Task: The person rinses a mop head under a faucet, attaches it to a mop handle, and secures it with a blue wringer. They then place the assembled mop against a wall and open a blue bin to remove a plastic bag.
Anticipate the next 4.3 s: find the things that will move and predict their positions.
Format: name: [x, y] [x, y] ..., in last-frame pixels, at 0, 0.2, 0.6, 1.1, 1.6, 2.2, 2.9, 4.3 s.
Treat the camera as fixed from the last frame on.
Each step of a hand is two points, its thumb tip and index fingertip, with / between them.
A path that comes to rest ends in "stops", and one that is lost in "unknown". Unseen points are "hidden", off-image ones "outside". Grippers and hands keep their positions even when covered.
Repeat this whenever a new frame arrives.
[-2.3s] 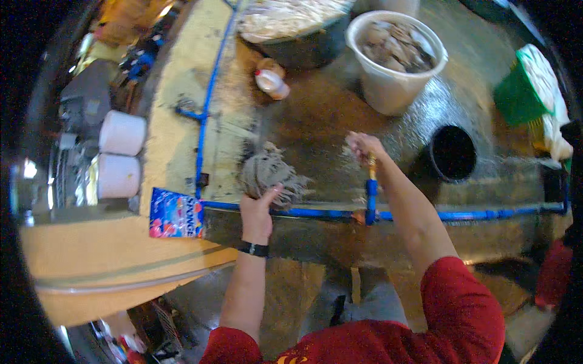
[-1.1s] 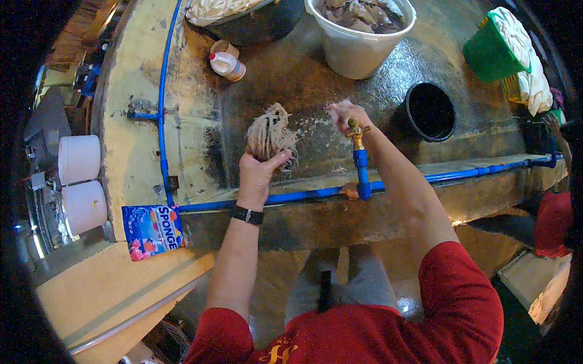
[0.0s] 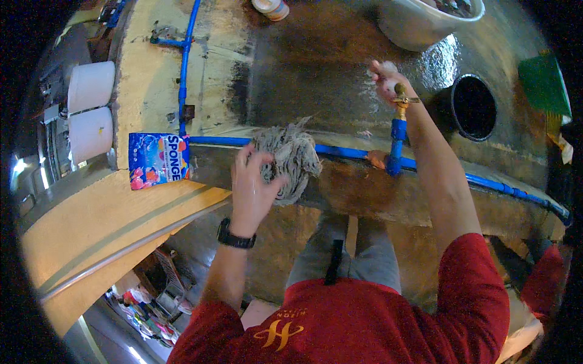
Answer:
metal mop handle with blue clamp: [137, 244] [137, 244] [137, 244] [137, 244] [137, 244] [137, 244] [163, 287] [180, 236]
left hand: [285, 176]/[274, 155] [347, 84]/[346, 85] [409, 65]/[411, 69] [374, 65]/[374, 77] [291, 98]/[284, 97] [183, 207]/[184, 212] [127, 307]/[124, 298] [140, 300]/[141, 300]
right hand: [374, 63]/[373, 72] [370, 59]/[369, 67] [421, 98]/[422, 93] [373, 67]/[367, 72] [376, 78]/[374, 79] [418, 85]/[416, 85] [400, 93]/[406, 88] [415, 18]/outside

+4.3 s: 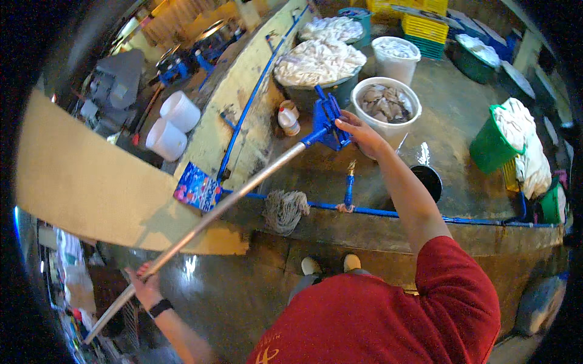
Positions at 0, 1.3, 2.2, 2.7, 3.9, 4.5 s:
metal mop handle with blue clamp: [228, 202] [298, 143] [447, 159] [340, 149] [319, 165] [330, 169]
left hand: [133, 269]/[134, 270] [431, 191]/[424, 193] [429, 149]/[435, 153] [341, 133]/[353, 138] [269, 200]/[269, 200] [271, 215]/[262, 212]
right hand: [337, 121]/[343, 115] [502, 239]/[496, 240] [561, 208]/[567, 202] [344, 175]/[348, 158] [316, 219]/[314, 210] [328, 233]/[326, 225]

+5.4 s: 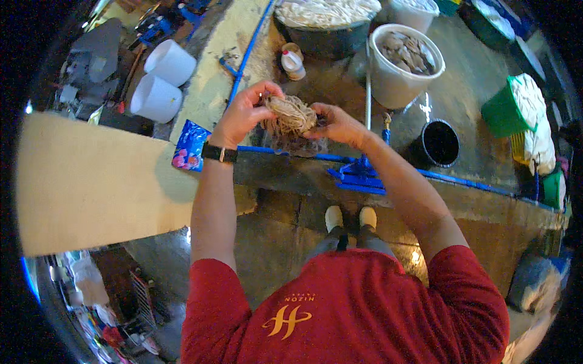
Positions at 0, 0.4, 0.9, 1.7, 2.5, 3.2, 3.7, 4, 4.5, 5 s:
gray string mop head: [291, 120] [287, 100] [284, 98] [273, 118] [285, 106] [290, 91] [291, 107] [292, 107] [301, 113] [294, 111]
left hand: [276, 116]/[280, 96] [262, 93]/[264, 78] [273, 62]/[279, 59] [258, 70]/[255, 82] [271, 84]/[273, 78] [281, 78]/[284, 66] [284, 86]/[284, 74] [291, 100]/[292, 83] [287, 88]/[296, 82] [289, 121]/[293, 94]
right hand: [308, 136]/[306, 119] [312, 79]/[317, 70] [294, 93]/[308, 82] [280, 102]/[274, 81] [282, 81]/[288, 79] [289, 59]/[287, 54] [305, 91]/[299, 82] [298, 85]/[292, 79] [312, 105]/[304, 94] [303, 106]/[300, 101]

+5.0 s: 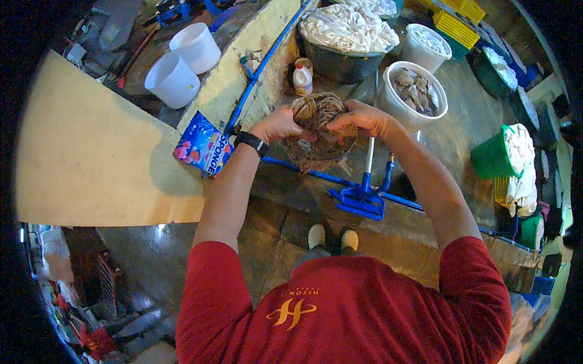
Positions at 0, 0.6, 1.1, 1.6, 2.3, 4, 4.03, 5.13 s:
gray string mop head: [319, 129] [321, 128] [312, 128] [306, 127] [307, 126] [315, 126] stops
left hand: [312, 138]/[319, 112] [315, 115]/[317, 106] [313, 115]/[313, 104] [302, 112]/[301, 101] [300, 114]/[308, 100] [307, 108]/[309, 98] [308, 107]/[310, 97] [314, 109]/[317, 96]
right hand: [331, 127]/[325, 121] [327, 121]/[328, 102] [327, 117]/[322, 100] [315, 119]/[311, 99] [313, 118]/[308, 89] [321, 104]/[322, 81] [321, 103]/[322, 82] [317, 110]/[317, 90]

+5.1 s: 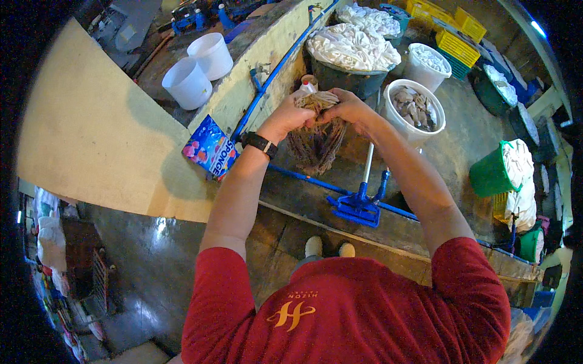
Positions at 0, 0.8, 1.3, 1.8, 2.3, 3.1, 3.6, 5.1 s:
gray string mop head: [317, 130] [321, 124] [328, 128] [318, 128] [329, 123] [298, 93] [285, 86] [322, 166]
left hand: [314, 115]/[317, 104] [311, 109]/[299, 94] [310, 115]/[313, 112] [311, 110]/[314, 103] [312, 116]/[310, 106] [265, 95]/[253, 91] [243, 88]/[239, 82] [313, 161]/[313, 149]
right hand: [317, 116]/[318, 99] [333, 105]/[334, 91] [332, 112]/[326, 104] [334, 120]/[325, 106] [350, 94]/[347, 85] [346, 91]/[342, 83] [359, 97]/[352, 73] [354, 213]/[357, 201]

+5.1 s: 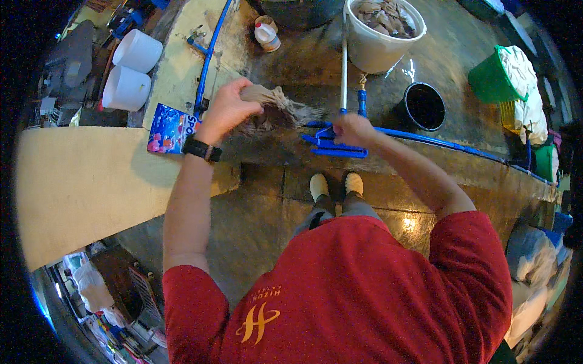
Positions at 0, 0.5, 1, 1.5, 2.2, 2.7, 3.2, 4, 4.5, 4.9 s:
gray string mop head: [273, 107] [262, 120] [252, 124] [268, 132] [228, 143] [212, 133] [215, 124] [210, 108] [246, 108] [251, 107]
metal mop handle with blue clamp: [344, 86] [342, 81] [331, 60] [324, 58] [302, 73] [296, 63] [302, 52] [302, 31] [317, 25] [329, 10]
left hand: [259, 107]/[256, 93] [255, 118]/[249, 106] [257, 97]/[250, 100] [277, 103]/[268, 110] [235, 120]/[229, 124] [217, 123]/[210, 119] [226, 113]/[220, 113] [217, 103]/[210, 105] [244, 106]/[239, 92] [246, 101]/[240, 83]
right hand: [339, 146]/[339, 131] [340, 155]/[338, 143] [321, 122]/[321, 110] [306, 125]/[305, 115] [275, 92]/[273, 97] [268, 87]/[272, 89] [275, 76]/[283, 76] [275, 56]/[282, 57] [298, 50]/[301, 45] [303, 37]/[307, 35]

